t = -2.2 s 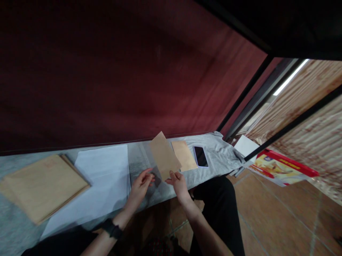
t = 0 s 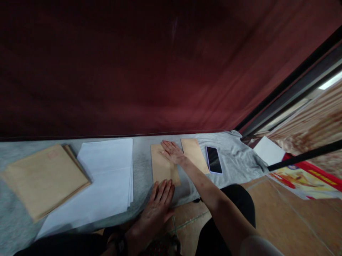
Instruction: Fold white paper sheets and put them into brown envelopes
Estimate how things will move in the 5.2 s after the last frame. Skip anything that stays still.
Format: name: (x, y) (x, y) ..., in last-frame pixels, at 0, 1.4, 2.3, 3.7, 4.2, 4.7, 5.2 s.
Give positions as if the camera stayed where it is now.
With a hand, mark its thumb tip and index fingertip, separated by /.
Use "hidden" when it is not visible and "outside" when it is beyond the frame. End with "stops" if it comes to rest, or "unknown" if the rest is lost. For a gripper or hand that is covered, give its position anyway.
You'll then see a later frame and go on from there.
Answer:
left hand: (174, 208)/(174, 187) (166, 210)/(172, 192) (164, 210)/(170, 195) (160, 208)/(173, 192) (163, 209)/(174, 192) (165, 205)/(173, 193) (168, 177)/(170, 168)
right hand: (163, 153)/(161, 144) (158, 184)/(154, 176) (159, 186)/(155, 177) (167, 162)/(164, 154) (163, 167)/(162, 154) (165, 187)/(161, 172) (167, 208)/(165, 186)

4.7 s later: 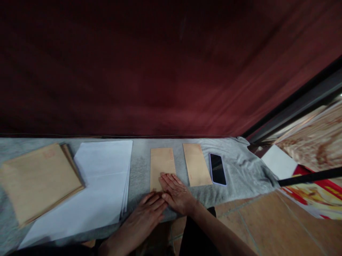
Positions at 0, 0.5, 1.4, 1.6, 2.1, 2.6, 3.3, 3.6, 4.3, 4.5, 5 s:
left hand: (161, 217)/(171, 204) (166, 186)/(170, 175) (171, 177)/(176, 167) (170, 187)/(176, 176) (165, 222)/(172, 201) (166, 224)/(170, 200) (166, 222)/(172, 201) (166, 221)/(171, 200) (165, 220)/(171, 200) (165, 220)/(168, 202) (163, 222)/(167, 202)
right hand: (163, 196)/(160, 180) (163, 222)/(162, 196) (166, 220)/(160, 206) (171, 212)/(165, 208) (180, 202)/(172, 198) (171, 204)/(168, 188) (164, 166)/(167, 154) (162, 160)/(166, 149) (152, 176)/(151, 163) (154, 186)/(151, 173) (164, 209)/(165, 189)

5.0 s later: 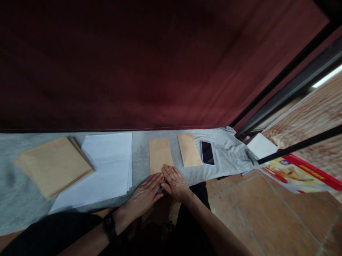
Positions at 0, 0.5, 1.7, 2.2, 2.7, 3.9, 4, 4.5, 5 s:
brown envelope: (161, 156) (161, 158) (161, 158) (162, 156) (179, 146) (188, 148) stops
left hand: (162, 194)/(165, 179) (156, 196)/(158, 179) (158, 196)/(159, 178) (158, 193)/(160, 178) (155, 187)/(159, 173) (156, 188)/(159, 175) (156, 188)/(159, 175) (156, 189)/(160, 176) (146, 178)/(146, 166)
right hand: (162, 185)/(162, 170) (171, 189)/(171, 173) (173, 187)/(172, 175) (174, 171)/(174, 170) (191, 160)/(193, 160) (186, 160)/(188, 154) (180, 160)/(183, 152) (184, 158)/(186, 152) (179, 161)/(181, 154)

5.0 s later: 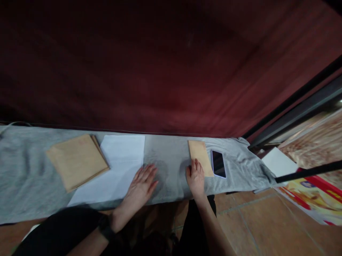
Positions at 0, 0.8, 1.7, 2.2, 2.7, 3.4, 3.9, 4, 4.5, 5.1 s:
white paper sheet: (121, 164) (121, 164) (151, 167) (168, 164) stops
left hand: (157, 182)/(157, 170) (128, 201)/(137, 180) (166, 190)/(170, 186) (158, 182)/(160, 173) (158, 183)/(159, 172) (173, 154)/(171, 146) (161, 154)/(156, 146) (160, 155)/(154, 146) (165, 174)/(165, 162) (165, 169)/(162, 157)
right hand: (189, 169)/(191, 161) (167, 177)/(165, 168) (172, 168)/(172, 162) (186, 164)/(183, 157) (168, 167)/(168, 157) (167, 168)/(167, 159) (173, 169)/(178, 159) (174, 170)/(179, 160) (170, 175)/(171, 165) (177, 170)/(179, 160)

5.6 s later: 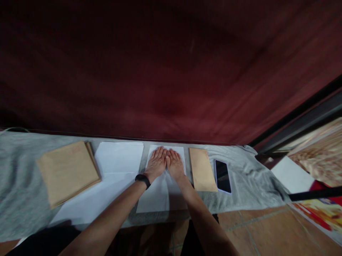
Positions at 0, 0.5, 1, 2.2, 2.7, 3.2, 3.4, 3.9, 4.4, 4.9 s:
left hand: (165, 159)/(166, 151) (159, 156)/(155, 148) (163, 182)/(162, 169) (162, 211)/(164, 192) (159, 210)/(162, 193) (149, 209)/(160, 198) (147, 209)/(160, 197) (173, 190)/(177, 178) (158, 158)/(154, 150) (171, 167)/(171, 157)
right hand: (167, 158)/(167, 152) (175, 154)/(181, 148) (168, 184)/(170, 172) (172, 208)/(172, 192) (173, 209)/(173, 193) (170, 213)/(170, 196) (164, 214)/(162, 197) (166, 209)/(166, 195) stops

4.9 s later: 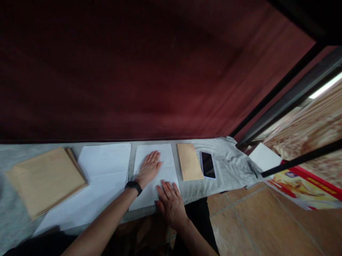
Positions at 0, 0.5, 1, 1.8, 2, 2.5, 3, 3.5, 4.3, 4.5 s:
left hand: (161, 163)/(160, 154) (153, 205)/(156, 188) (143, 208)/(152, 192) (139, 201)/(150, 193) (136, 204)/(149, 196) (128, 206)/(147, 194) (128, 208)/(146, 193) (132, 205)/(148, 194) (128, 210)/(148, 192) (129, 210)/(148, 192)
right hand: (158, 202)/(157, 188) (159, 202)/(157, 188) (164, 204)/(161, 190) (174, 200)/(167, 188) (181, 201)/(169, 189) (182, 202)/(170, 190) (182, 201)/(170, 190) (181, 201)/(169, 189) (182, 205)/(171, 192) (163, 187)/(157, 177)

